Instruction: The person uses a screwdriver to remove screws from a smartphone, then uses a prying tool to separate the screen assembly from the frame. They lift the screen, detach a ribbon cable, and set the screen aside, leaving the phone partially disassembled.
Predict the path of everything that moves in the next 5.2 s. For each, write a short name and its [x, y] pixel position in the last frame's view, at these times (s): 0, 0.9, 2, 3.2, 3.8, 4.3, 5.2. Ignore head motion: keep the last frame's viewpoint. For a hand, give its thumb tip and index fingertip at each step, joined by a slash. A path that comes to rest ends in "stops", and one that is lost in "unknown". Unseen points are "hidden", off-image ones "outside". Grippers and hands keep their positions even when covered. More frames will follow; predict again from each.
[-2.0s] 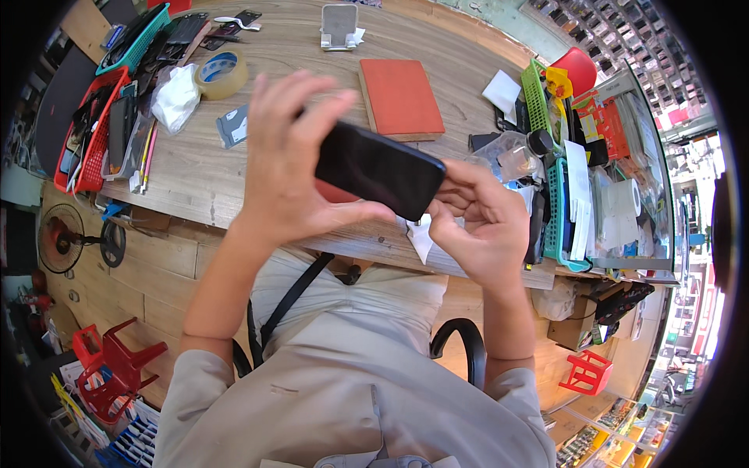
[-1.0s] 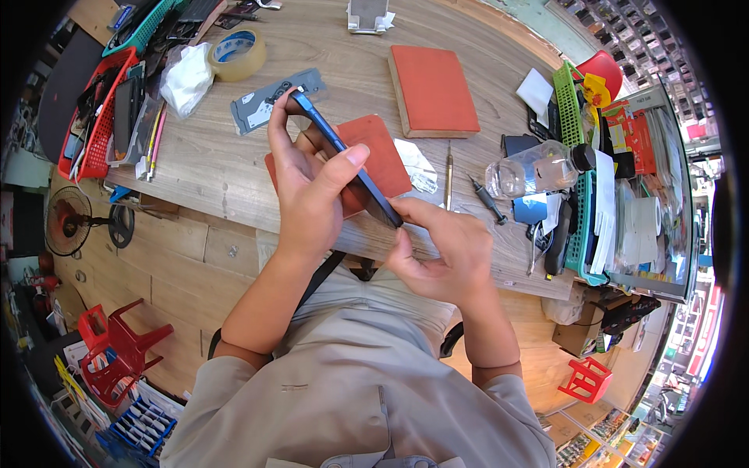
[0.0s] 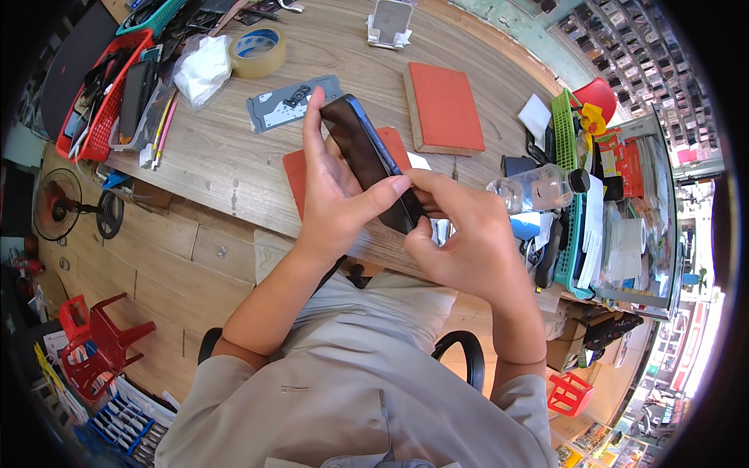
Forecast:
smartphone screen and board assembly: [371, 161] [389, 172] [356, 179] [363, 223] [358, 228] [345, 229] [315, 173]
dark blue phone midframe: [380, 156] hidden [361, 176] [363, 221] [363, 223] [407, 208] [424, 243]
left hand: [401, 179]/[320, 93] [434, 212]/[354, 95] [362, 190]/[317, 102] [387, 230]/[373, 151] [374, 236]/[372, 154] [239, 189]/[368, 159] [343, 126]/[301, 93]
right hand: [421, 220]/[409, 176] [426, 173]/[400, 117] [396, 206]/[413, 144] [414, 240]/[424, 232] [412, 245]/[419, 238] [429, 229]/[428, 223] [420, 299]/[401, 312]

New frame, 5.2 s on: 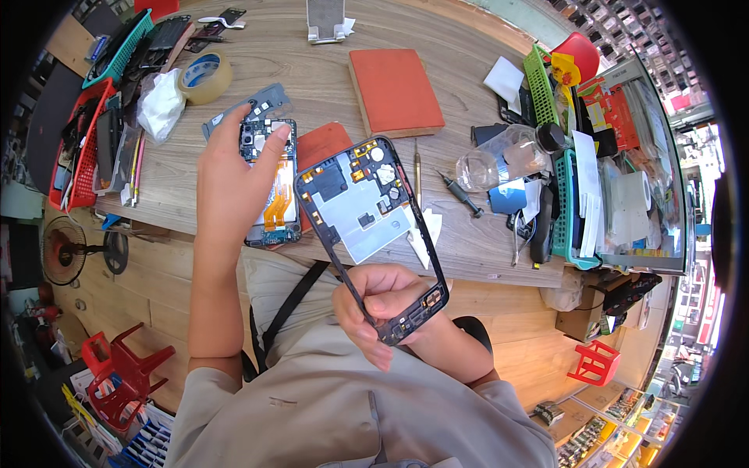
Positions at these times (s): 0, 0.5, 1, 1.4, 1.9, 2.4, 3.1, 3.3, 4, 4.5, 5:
dark blue phone midframe: [372, 238] [353, 255] [319, 294] [318, 293] [310, 272] [328, 260] [339, 264] [346, 266] [353, 259] [356, 254] [360, 251]
left hand: [286, 131]/[246, 108] [290, 186]/[264, 137] [298, 250]/[369, 261] [317, 290]/[352, 261] [312, 256]/[337, 237] [359, 251]/[349, 211] [363, 251]/[345, 212] [363, 253]/[346, 212] [365, 248]/[347, 209] [376, 240]/[355, 202] [378, 244]/[356, 207]
right hand: [375, 297]/[357, 313] [366, 324]/[350, 342] [344, 357]/[335, 375] [342, 355]/[331, 371] [347, 305]/[331, 330] [368, 268]/[373, 250] [364, 246]/[369, 233] [365, 240]/[372, 229] [365, 236]/[374, 216] [374, 230]/[381, 215] [377, 233]/[381, 223]

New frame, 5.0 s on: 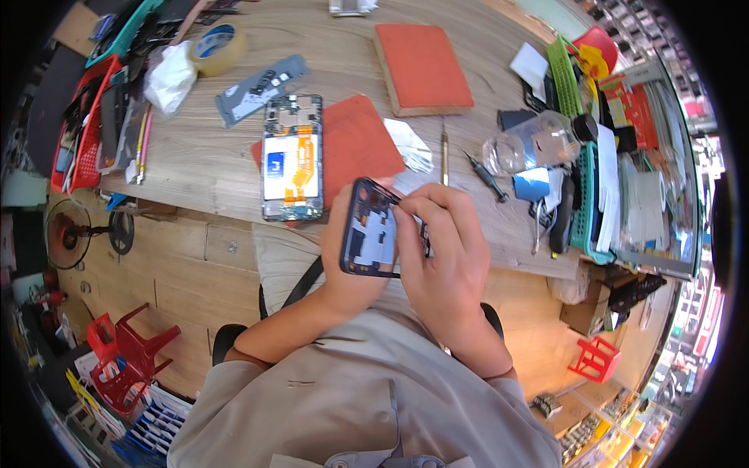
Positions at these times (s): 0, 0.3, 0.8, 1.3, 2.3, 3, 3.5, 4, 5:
dark blue phone midframe: [384, 233] [393, 233] [403, 223] [408, 223] [213, 197] [240, 185] [234, 181] stops
left hand: [403, 226]/[382, 186] [413, 226]/[392, 187] [421, 221]/[399, 182] [414, 225]/[402, 179] [219, 183]/[203, 151] [228, 200]/[227, 181] [316, 329]/[306, 324] [302, 320]/[293, 312] [312, 308]/[308, 320]
right hand: [405, 214]/[411, 204] [408, 216]/[412, 209] [416, 205]/[423, 198] [418, 205]/[422, 197] [328, 255]/[337, 223] [275, 258]/[257, 230] [335, 289]/[338, 271] [400, 376]/[400, 375] [405, 393]/[394, 400]

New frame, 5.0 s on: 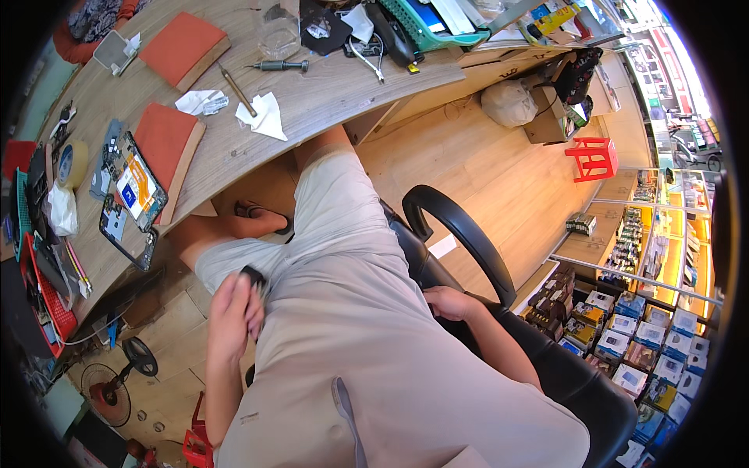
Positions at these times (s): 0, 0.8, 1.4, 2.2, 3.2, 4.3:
left hand: [244, 277]/[251, 289] [390, 268]/[400, 255] [394, 268]/[401, 263] [394, 268]/[395, 260] [272, 289]/[292, 261] [262, 258]/[264, 255]
right hand: [412, 296]/[410, 309] [408, 269]/[413, 266] [406, 276]/[417, 273] [403, 278]/[416, 273] [399, 279]/[401, 280] [283, 197]/[288, 197]

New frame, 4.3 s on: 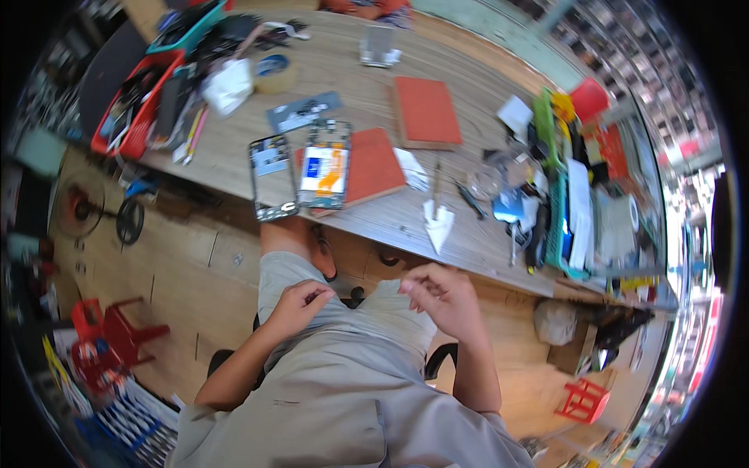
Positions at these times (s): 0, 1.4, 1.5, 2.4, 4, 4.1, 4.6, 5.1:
dark blue phone midframe: [273, 177] [255, 188] [255, 189] [314, 227] [352, 262] [353, 261] [356, 261] [358, 267]
left hand: [328, 294]/[329, 292] [257, 217]/[258, 223] [257, 219]/[257, 226] [255, 229]/[307, 207] [341, 288]/[367, 223] [345, 289]/[369, 221] unknown
right hand: [406, 284]/[404, 285] [327, 251]/[333, 250] [327, 245]/[331, 244] [368, 254]/[364, 246] [374, 261]/[379, 252] [375, 258]/[380, 252] [375, 256]/[382, 253] [378, 260]/[382, 258]

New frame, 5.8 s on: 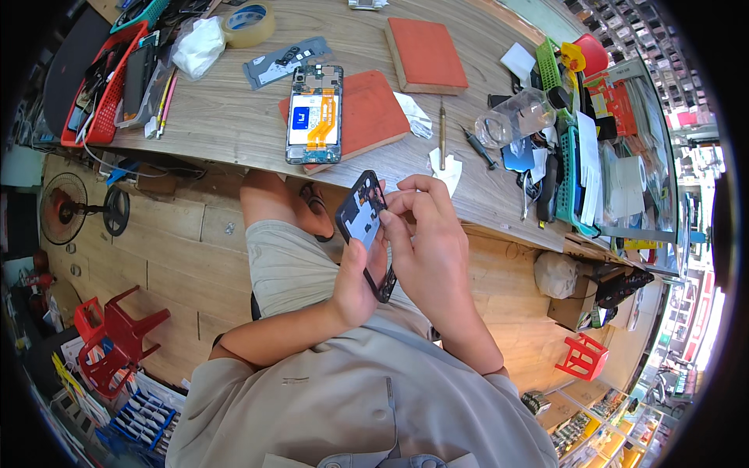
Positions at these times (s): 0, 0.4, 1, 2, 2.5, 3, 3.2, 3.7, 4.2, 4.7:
dark blue phone midframe: [369, 232] [367, 230] [379, 232] [384, 234] [374, 233] [376, 236] [377, 234] stops
left hand: [349, 238]/[384, 184] [345, 230]/[382, 179] [373, 235]/[383, 191] [383, 235]/[390, 195] [334, 213]/[388, 180] [351, 235]/[386, 185] [358, 242]/[389, 183] [363, 248]/[392, 186] [368, 241]/[392, 189] [380, 246]/[392, 191]
right hand: [385, 219]/[393, 211] [391, 219]/[392, 206] [393, 221]/[395, 209] [396, 236]/[403, 224] [402, 230]/[404, 211] [397, 233]/[398, 218] [394, 235]/[394, 218] [398, 235]/[397, 221] [398, 230]/[398, 221] [393, 225]/[396, 215]

